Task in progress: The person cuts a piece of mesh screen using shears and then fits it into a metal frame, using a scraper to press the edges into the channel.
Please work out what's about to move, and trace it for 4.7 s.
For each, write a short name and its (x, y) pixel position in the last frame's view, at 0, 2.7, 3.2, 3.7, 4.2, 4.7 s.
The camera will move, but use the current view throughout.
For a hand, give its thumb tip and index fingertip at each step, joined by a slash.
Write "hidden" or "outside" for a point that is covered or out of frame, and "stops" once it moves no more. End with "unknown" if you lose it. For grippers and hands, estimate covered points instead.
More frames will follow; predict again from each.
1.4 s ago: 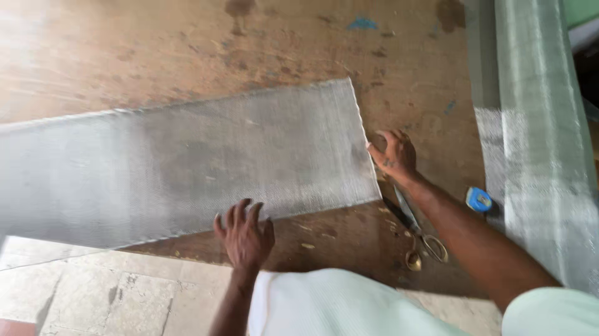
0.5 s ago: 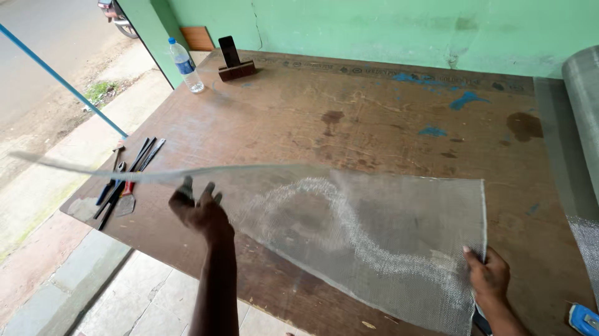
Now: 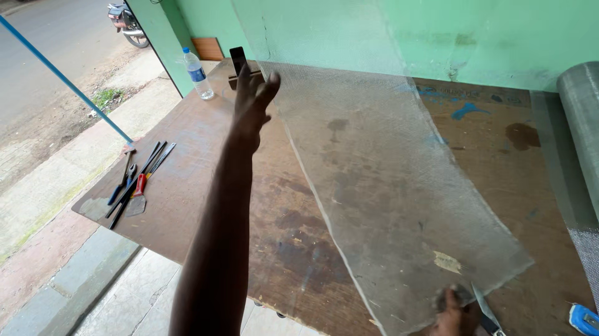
cut mesh screen piece: (365, 149) hidden (272, 213) stops
dark rectangular metal frame: hidden (104, 321) outside outside (173, 164) (254, 167)
right hand: (445, 286)/(449, 284) outside outside outside outside (204, 320)/(220, 320)

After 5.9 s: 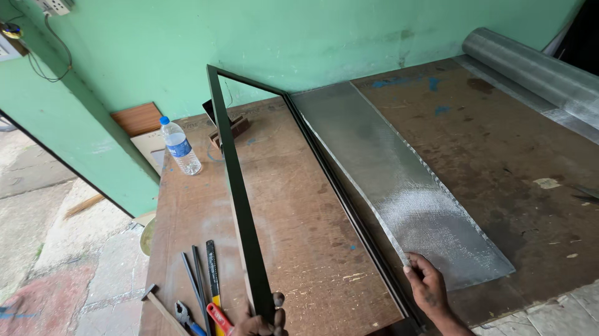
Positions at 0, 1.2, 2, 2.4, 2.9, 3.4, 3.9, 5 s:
cut mesh screen piece: (393, 177) (451, 165) (434, 143) (417, 145) (438, 194) (447, 200) (448, 200) (442, 161)
dark rectangular metal frame: (295, 205) (347, 196) stops
left hand: (259, 311)/(264, 283) (413, 267)/(379, 255) (372, 244)/(358, 232) (344, 257)/(321, 244) (457, 297)/(449, 288) (485, 312)/(457, 292) (487, 316)/(453, 293) (491, 303)/(455, 290)
right hand: (405, 270)/(403, 259) (514, 267)/(528, 255) (468, 232)/(470, 227) (442, 235)/(445, 230) (459, 264)/(447, 268) (463, 273)/(462, 275) (467, 274)/(463, 275) (484, 286)/(479, 275)

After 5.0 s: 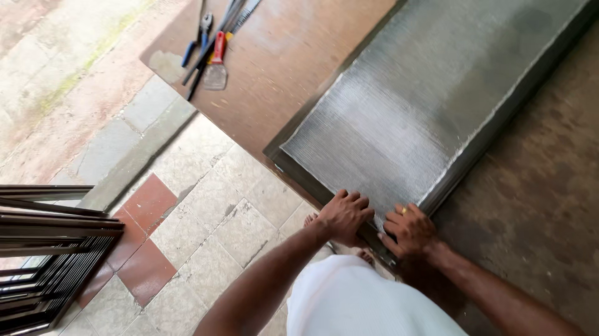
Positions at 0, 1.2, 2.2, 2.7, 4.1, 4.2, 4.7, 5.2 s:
cut mesh screen piece: (440, 89) (391, 79) (323, 115) (327, 118) (365, 134) (364, 134) (342, 137) (337, 134)
red-handled scraper: (217, 63) (201, 93) (372, 171) (364, 178) (343, 172) (339, 176) (343, 195) (417, 178)
left hand: (363, 244)/(363, 213) (341, 256)/(345, 244) (329, 221)/(317, 196) (330, 220)/(317, 195) (314, 222)/(301, 191) (312, 218)/(302, 186) (303, 204)/(287, 181) (287, 197)/(278, 173)
right hand: (380, 236)/(392, 231) (221, 82)/(215, 74) (386, 160)/(383, 160) (371, 166)/(369, 172) (348, 161)/(345, 165) (334, 178)/(334, 177) (340, 191)/(343, 203) (408, 181)/(407, 175)

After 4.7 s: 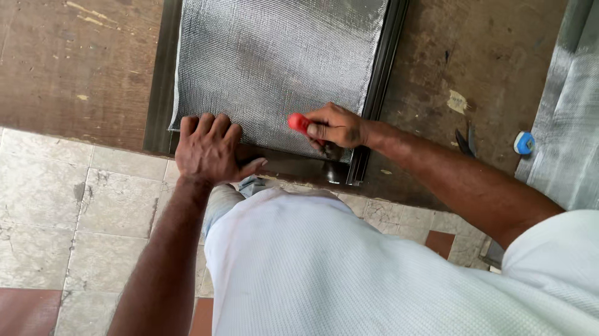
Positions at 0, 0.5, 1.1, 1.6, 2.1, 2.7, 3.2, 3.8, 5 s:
cut mesh screen piece: (278, 56) (270, 53) (306, 40) (276, 41) (235, 56) (240, 17) (242, 5) outside outside
dark rectangular metal frame: (278, 65) (278, 65) (278, 65) (268, 50) (243, 79) (242, 43) (242, 33) (264, 27) (279, 11)
red-handled scraper: (314, 133) (377, 81) (307, 111) (323, 111) (370, 125) (301, 65) (298, 70) (298, 72) (253, 70)
left hand: (263, 161)/(229, 141) (240, 160)/(211, 135) (239, 151)/(228, 140) (191, 119)/(152, 95) (193, 133)/(148, 107) (291, 157)/(261, 143) (290, 157)/(260, 143) (287, 152)/(256, 154) (293, 134)/(266, 127)
right hand: (308, 130)/(309, 141) (367, 87)/(364, 80) (286, 112)/(284, 104) (325, 115)/(309, 105) (351, 121)/(350, 108) (297, 82)/(284, 84) (294, 92)/(276, 93) (295, 89)/(274, 86) (226, 76)/(213, 57)

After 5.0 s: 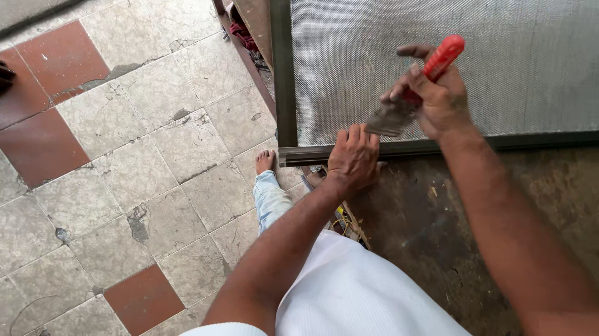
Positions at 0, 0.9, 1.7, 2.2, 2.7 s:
cut mesh screen piece: (477, 61) (448, 54) (459, 76) (463, 77) (453, 80)
dark rectangular metal frame: (468, 70) (445, 63) (448, 85) (450, 86) (441, 89)
red-handled scraper: (413, 91) (330, 119) (351, 105) (374, 90) (361, 102)
left hand: (378, 162)/(367, 141) (383, 162)/(371, 137) (408, 169)/(399, 139) (412, 176)/(410, 143) (413, 172)/(409, 148)
right hand: (398, 80)/(393, 66) (343, 96)/(324, 105) (361, 63)/(343, 91) (412, 52)/(373, 67) (376, 54)/(354, 83)

